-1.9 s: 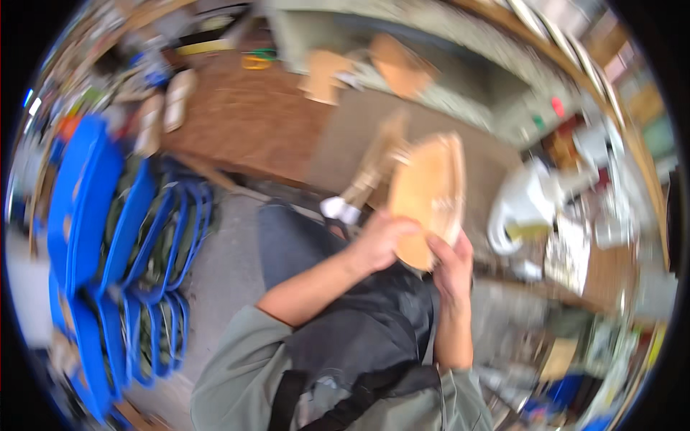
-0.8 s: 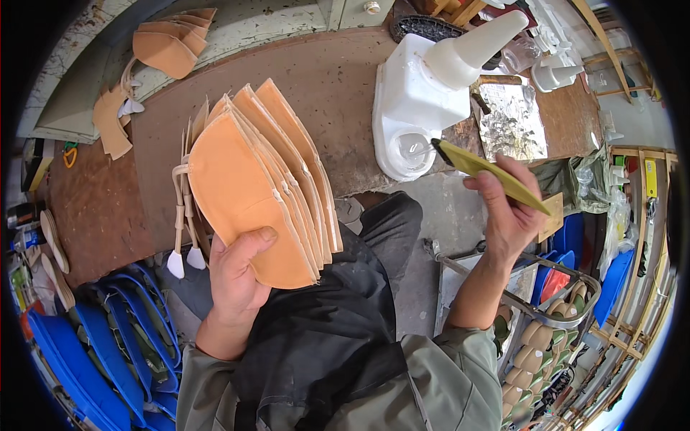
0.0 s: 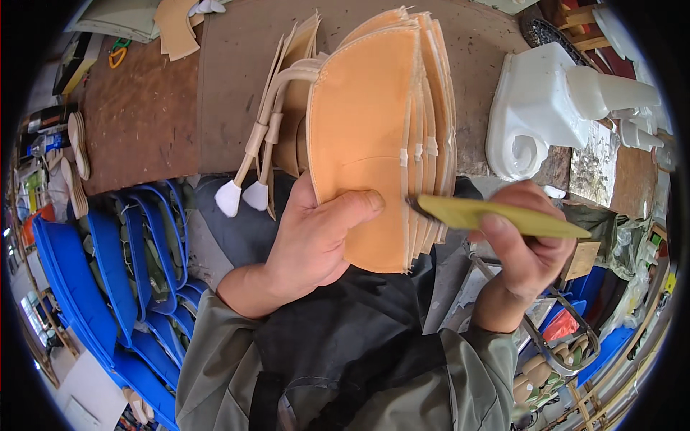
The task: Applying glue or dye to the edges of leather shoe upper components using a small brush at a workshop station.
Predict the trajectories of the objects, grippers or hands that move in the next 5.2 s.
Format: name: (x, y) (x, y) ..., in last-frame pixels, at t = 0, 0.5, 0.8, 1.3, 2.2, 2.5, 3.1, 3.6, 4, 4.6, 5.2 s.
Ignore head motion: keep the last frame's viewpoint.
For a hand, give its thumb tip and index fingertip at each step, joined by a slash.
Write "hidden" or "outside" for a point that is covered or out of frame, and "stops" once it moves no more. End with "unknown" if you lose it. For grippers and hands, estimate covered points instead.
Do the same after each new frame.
stack of tan leather shoe uppers with straps: (372, 145) (360, 153) (336, 153) (353, 167) (304, 143) (350, 141) (353, 146) (337, 159) (309, 146) (322, 151) (309, 152)
flat yellow-green glue brush: (494, 218) (435, 253) (442, 327) (470, 228) (541, 267) (559, 184) (561, 212) (522, 151) (480, 224) (550, 280) (481, 256)
left hand: (374, 201)/(381, 161) (362, 212)/(372, 176) (349, 216)/(359, 157) (352, 234)/(356, 180) (308, 210)/(304, 153) (344, 201)/(335, 144) (352, 211)/(350, 161) (338, 237)/(341, 191) (321, 228)/(322, 178) (324, 224)/(326, 170) (330, 239)/(330, 168)
right hand: (485, 218)/(490, 212) (465, 266)/(469, 233) (452, 338)/(451, 324) (461, 206)/(487, 175) (516, 268)/(523, 250) (545, 178)/(546, 173) (548, 212)/(551, 207) (498, 159)/(506, 144) (471, 278)/(477, 245) (528, 300)/(531, 277) (471, 247)/(481, 236)

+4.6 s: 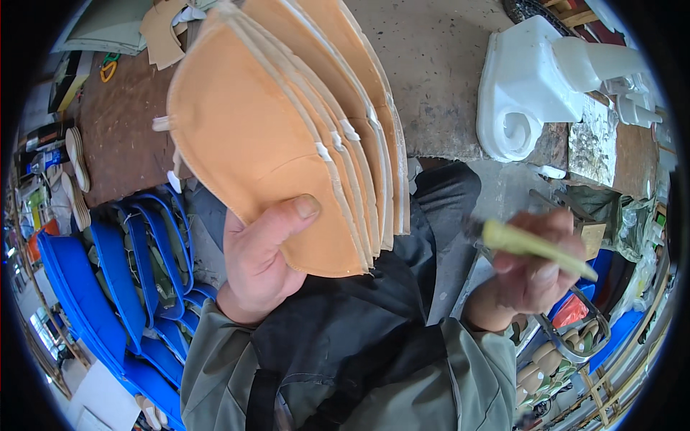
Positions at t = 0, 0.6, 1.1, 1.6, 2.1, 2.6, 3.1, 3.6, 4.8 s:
stack of tan leather shoe uppers with straps: (293, 140) (279, 142) (266, 145) (280, 152) (261, 147) (267, 154) (255, 142) (303, 108) (409, 92)
flat yellow-green glue brush: (534, 246) (461, 223) (414, 177) (431, 214) (405, 235) (450, 311) (560, 144) (546, 137) (546, 137)
left hand: (301, 211)/(299, 158) (305, 223)/(301, 156) (290, 227)/(281, 171) (307, 226)/(309, 173) (276, 213)/(278, 153) (268, 218)/(265, 146) (261, 208)/(251, 141) (325, 168)/(326, 117) (223, 110)/(244, 68)
right hand: (521, 276)/(522, 251) (454, 223)/(463, 211) (424, 207)/(427, 173) (464, 265)/(483, 212) (427, 257)/(426, 221) (471, 323)/(469, 309) (554, 138)/(557, 135) (368, 230)/(384, 156) (459, 155)/(465, 113)

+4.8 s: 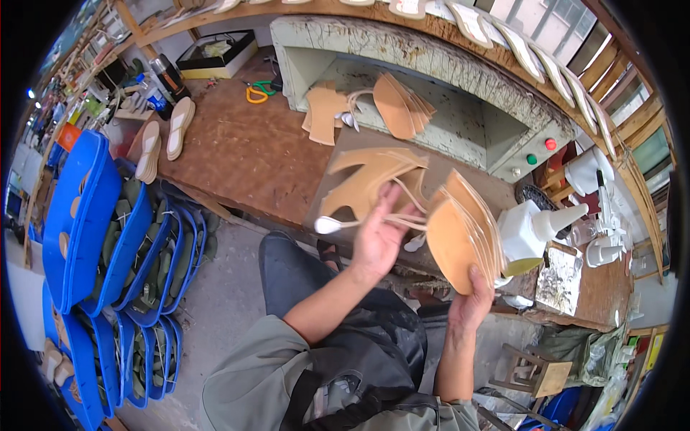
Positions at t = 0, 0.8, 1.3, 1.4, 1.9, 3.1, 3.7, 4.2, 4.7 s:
stack of tan leather shoe uppers with straps: (464, 232) (378, 140) (440, 206) (437, 217) (450, 254) (383, 114) (380, 120) stops
white plastic cone cap: (557, 220) (557, 220) (557, 220) (557, 220) (557, 220) (557, 220) (557, 220) (557, 220) (539, 247)
left hand: (378, 200)/(390, 185) (324, 165)/(360, 161) (315, 220)/(348, 207) (282, 240)/(327, 227) (330, 298)/(337, 285) (312, 112)/(310, 92) (363, 155)/(364, 131) (360, 209)/(352, 181) (358, 199)/(349, 182)
right hand: (476, 268)/(482, 250) (409, 165)/(414, 151) (473, 227)/(477, 213) (471, 235)/(472, 220) (479, 269)/(482, 248) (395, 133)/(403, 132) (397, 172)/(416, 164) (556, 255)/(558, 255) (525, 248)/(530, 249)

